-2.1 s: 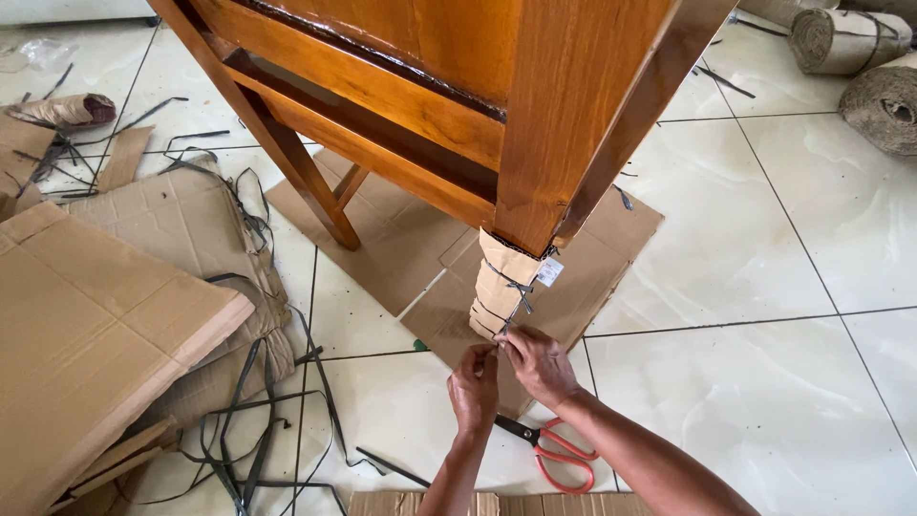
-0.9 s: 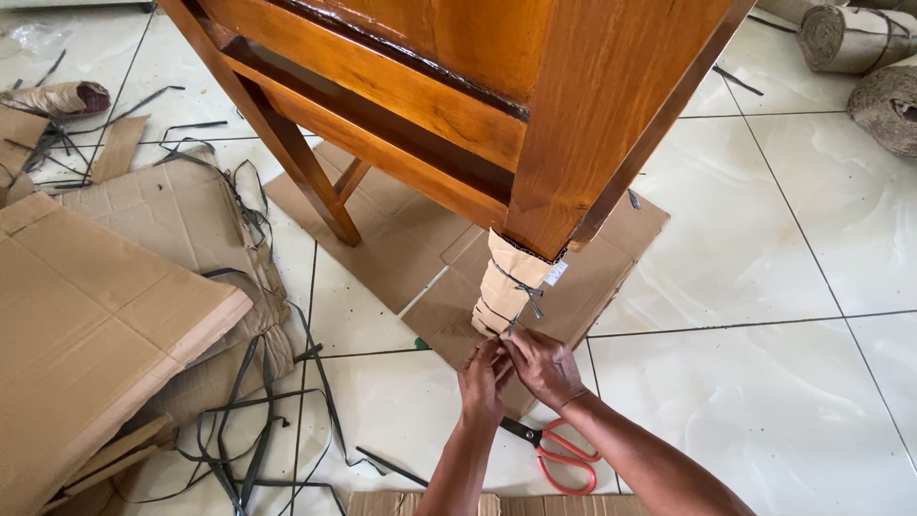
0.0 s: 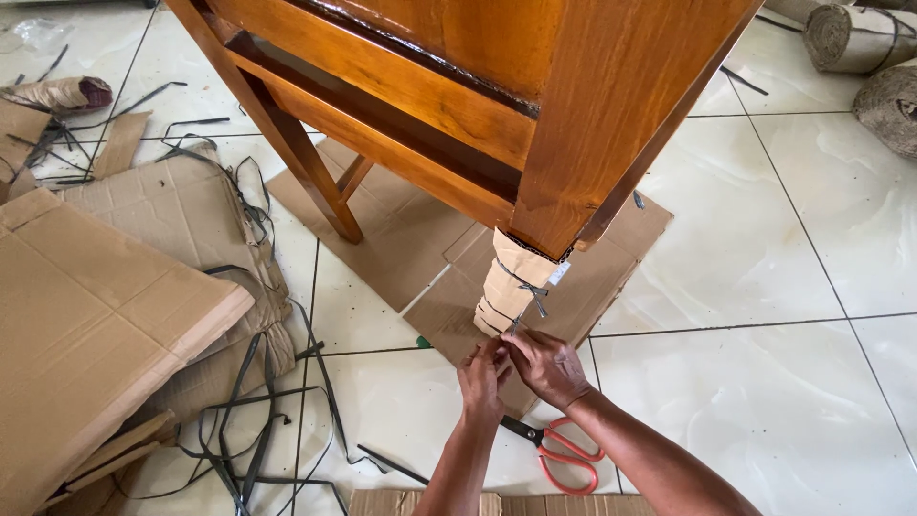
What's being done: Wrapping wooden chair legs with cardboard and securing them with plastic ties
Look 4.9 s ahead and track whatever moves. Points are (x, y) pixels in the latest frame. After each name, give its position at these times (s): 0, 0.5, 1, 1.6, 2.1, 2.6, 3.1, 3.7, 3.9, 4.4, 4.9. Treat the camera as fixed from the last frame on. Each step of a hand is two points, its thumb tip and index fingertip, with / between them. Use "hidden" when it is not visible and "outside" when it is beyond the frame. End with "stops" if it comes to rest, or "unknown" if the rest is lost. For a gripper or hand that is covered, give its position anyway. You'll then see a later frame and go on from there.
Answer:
varnished wooden chair: (453, 100) (453, 100) (453, 100) (453, 100) (453, 100) (453, 100) (453, 100) (453, 100) (453, 100) (453, 100) (435, 68)
left hand: (499, 338)/(498, 341) (496, 350)/(505, 344) (494, 357)/(502, 344) (497, 347)/(502, 341) (497, 343)/(501, 343) (495, 342)/(498, 344) (494, 341)/(497, 341) (491, 339)/(494, 339) (491, 338)/(492, 338) (485, 342)/(477, 315) (459, 316)/(461, 306)
right hand: (511, 345)/(503, 340) (508, 347)/(503, 339) (507, 346)/(504, 340) (510, 347)/(509, 340) (506, 347)/(505, 342) (511, 346)/(509, 344) (511, 346)/(509, 348) (510, 358)/(512, 366) (508, 352)/(513, 365) (528, 336)/(528, 340) (467, 298)/(527, 242)

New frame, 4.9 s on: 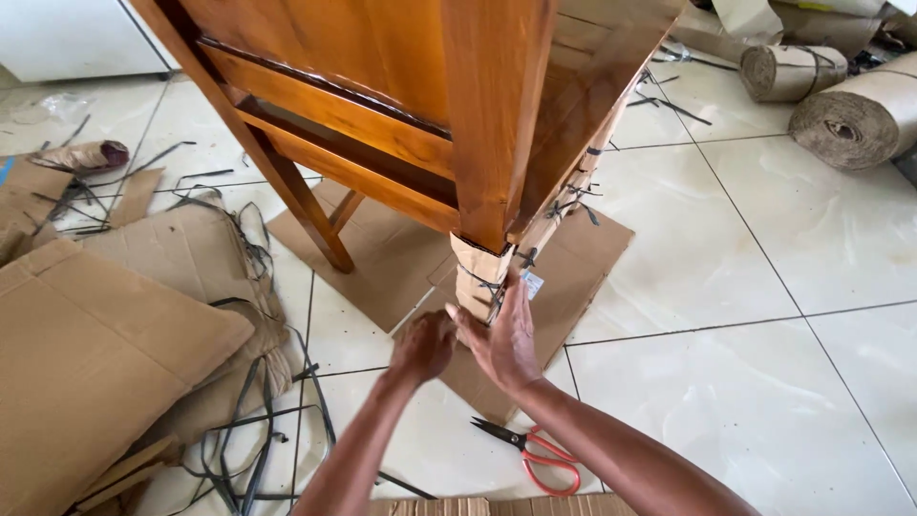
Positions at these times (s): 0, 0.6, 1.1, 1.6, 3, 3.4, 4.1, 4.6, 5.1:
varnished wooden chair: (408, 122) (401, 121) (418, 124) (437, 135) (522, 147) (475, 154) (318, 255) stops
short black plastic tie: (469, 336) (422, 304) stops
left hand: (451, 337)/(453, 328) (292, 191)/(254, 170) (297, 163)/(271, 158) (313, 230)/(276, 227) (496, 317)/(482, 312) (436, 372)/(434, 357) outside outside outside
right hand: (450, 308)/(498, 257) (445, 270)/(486, 243) (454, 277)/(486, 260) (526, 266)/(549, 245) (634, 216)/(665, 204) (505, 390)/(505, 378) outside/(359, 513) outside outside

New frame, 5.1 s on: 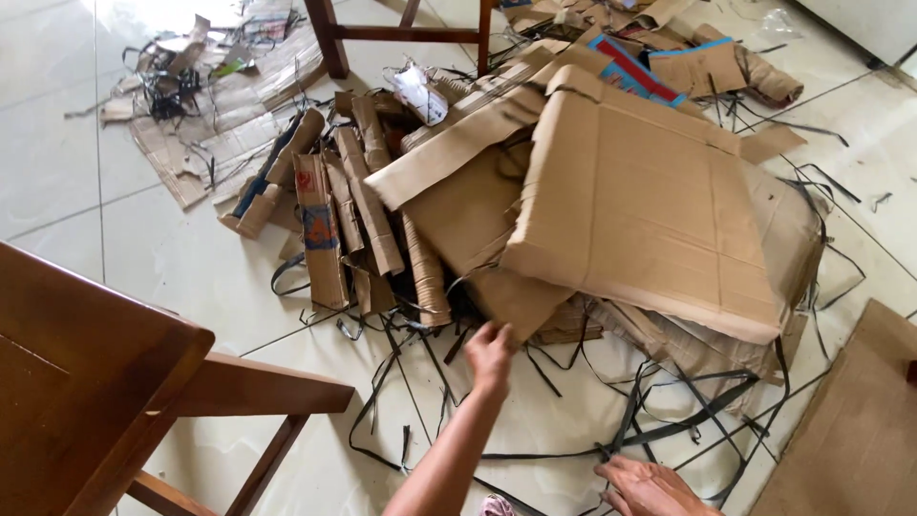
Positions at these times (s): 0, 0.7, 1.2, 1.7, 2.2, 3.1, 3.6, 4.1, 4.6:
curled cardboard strip with red print: (424, 269) (395, 259) (386, 323) (493, 398) (768, 510) hidden hidden hidden outside
left hand: (506, 330)/(508, 327) (444, 319)/(447, 311) (475, 417)/(478, 415) (511, 407)/(516, 399) outside/(694, 478) outside outside outside outside
right hand: (608, 498)/(601, 470) (532, 449)/(527, 433) (457, 394)/(446, 364) (550, 443)/(545, 457) (709, 488)/(699, 472) outside outside outside outside

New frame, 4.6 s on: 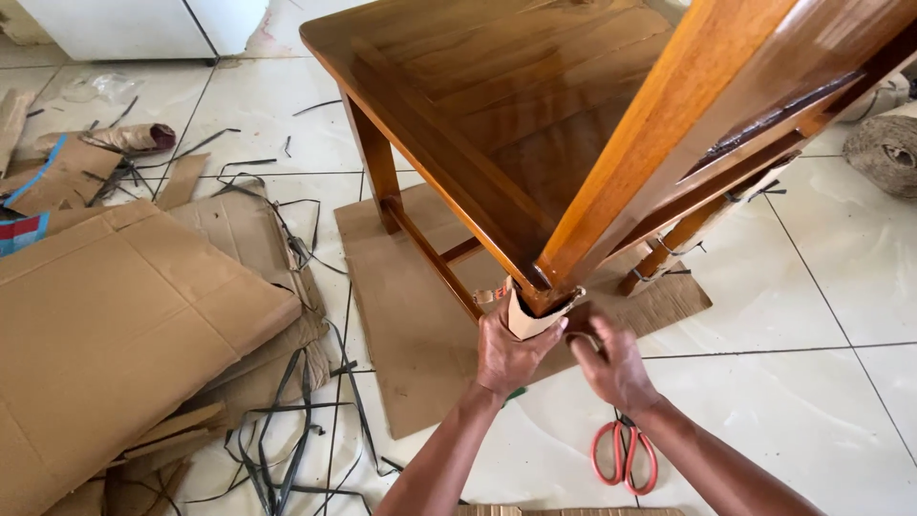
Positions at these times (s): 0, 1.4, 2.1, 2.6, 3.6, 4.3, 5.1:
curled cardboard strip with red print: (530, 320) (533, 326) (524, 326) (526, 327) (525, 339) (532, 345) (500, 342)
left hand: (566, 327)/(547, 299) (556, 334)/(539, 329) (557, 336)/(547, 315) (554, 339)/(545, 312) (528, 341)/(535, 316) (537, 375)/(505, 297) (440, 396)/(443, 348)
right hand: (569, 338)/(563, 328) (538, 337)/(519, 316) (496, 334)/(514, 295) (516, 340)/(552, 295) (510, 339)/(539, 300) (511, 370)/(549, 298) (503, 378)/(522, 386)

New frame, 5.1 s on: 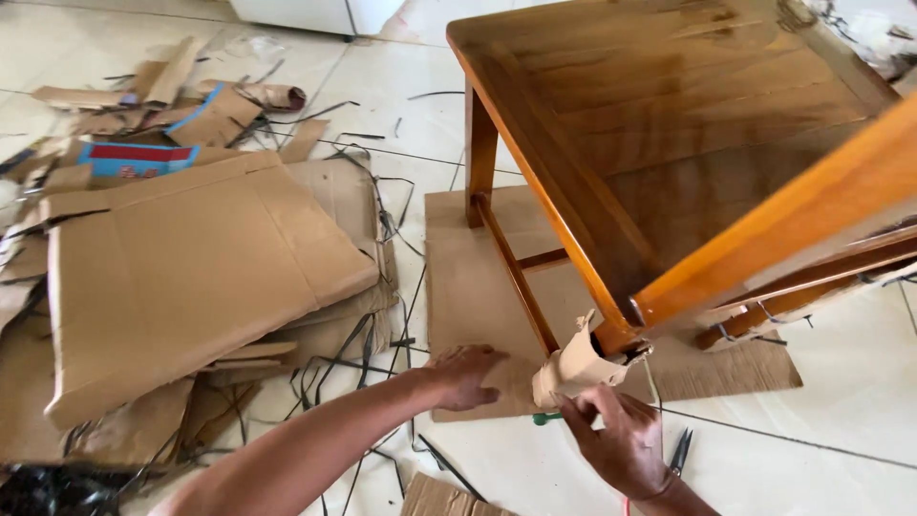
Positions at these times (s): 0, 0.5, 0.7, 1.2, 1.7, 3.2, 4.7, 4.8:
long black plastic tie: hidden hidden hidden (383, 234) (400, 315) (495, 355) (473, 379) (486, 384)
left hand: (493, 400)/(506, 355) (453, 347)/(457, 321) (406, 303)/(403, 284) (389, 267)/(387, 242) (403, 317)/(410, 309) (445, 472)/(448, 473) (405, 280)/(407, 283) (419, 288)/(422, 286)
right hand: (565, 402)/(583, 416) (501, 449)/(517, 438) (443, 448)/(443, 414) (430, 410)/(427, 399) (407, 425)/(426, 391) (518, 355)/(503, 356) (551, 447)/(552, 450) (558, 441)/(561, 450)

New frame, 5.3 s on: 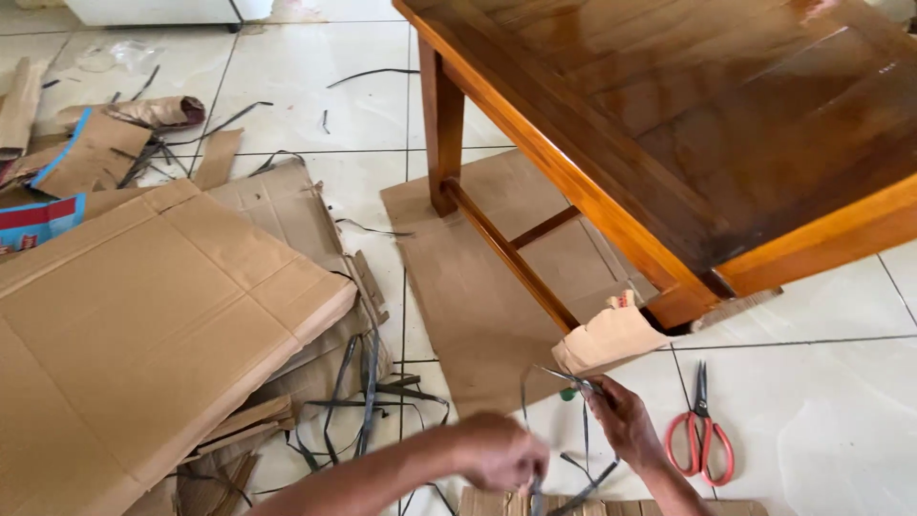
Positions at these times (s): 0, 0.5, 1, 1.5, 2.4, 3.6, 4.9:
curled cardboard strip with red print: (609, 337) (609, 337) (609, 337) (609, 337) (629, 313) (630, 323) (617, 327)
long black plastic tie: (552, 376) (554, 365) (544, 355) (605, 401) (668, 423) (665, 412) (667, 401)
left hand: (525, 467)/(532, 476) (564, 378)/(566, 392) (553, 357)/(560, 362) (604, 432)/(599, 434) (662, 329)/(650, 274) (680, 339)/(661, 293) (625, 311)/(631, 290)
right hand: (587, 393)/(576, 392) (567, 419)/(566, 416) (579, 475)/(585, 430) (624, 394)/(608, 383) (628, 326)/(669, 288) (651, 337)/(663, 308) (635, 333)/(647, 303)

